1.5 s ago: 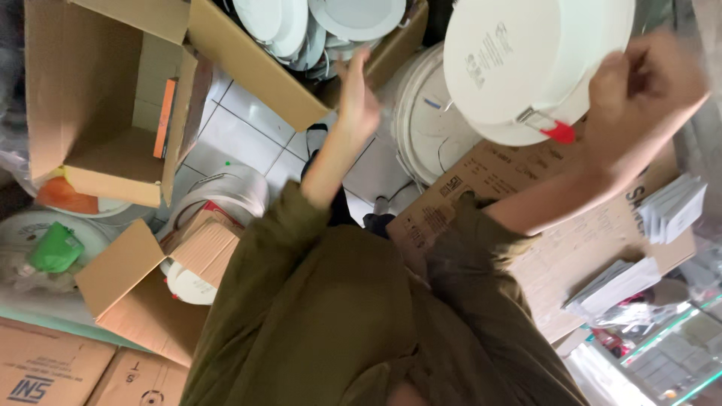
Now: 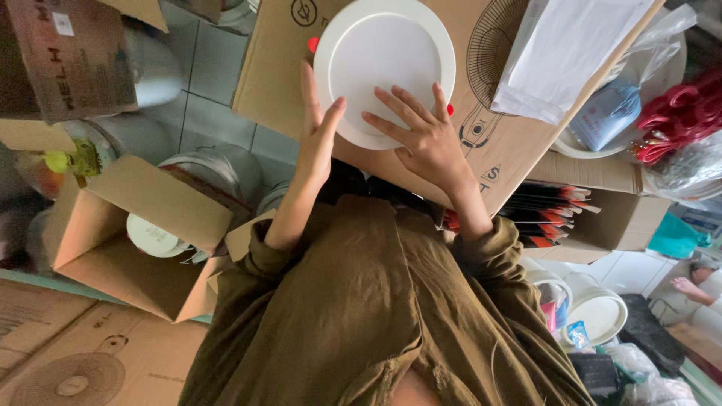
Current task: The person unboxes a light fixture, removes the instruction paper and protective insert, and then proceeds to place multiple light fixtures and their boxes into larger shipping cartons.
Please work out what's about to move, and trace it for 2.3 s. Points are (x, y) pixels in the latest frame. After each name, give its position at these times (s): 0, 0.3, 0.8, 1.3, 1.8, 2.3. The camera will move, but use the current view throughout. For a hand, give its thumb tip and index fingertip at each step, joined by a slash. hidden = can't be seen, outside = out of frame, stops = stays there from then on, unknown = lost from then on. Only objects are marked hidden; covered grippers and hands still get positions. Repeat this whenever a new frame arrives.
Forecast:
round white light fixture with red clips: (384, 72) (382, 89) (382, 89) hidden hidden hidden
flattened orange and black product box: hidden hidden hidden hidden (523, 192) (588, 209)
left hand: (342, 101)/(308, 62) (350, 106)/(304, 64) (421, 209)/(437, 210) (476, 221)/(487, 206) (478, 222)/(478, 219) (508, 253)/(518, 254)
right hand: (401, 142)/(363, 116) (379, 151)/(362, 109) (559, 189)/(552, 182) (530, 193)/(537, 172) (518, 203)/(510, 196) (664, 237)/(673, 238)

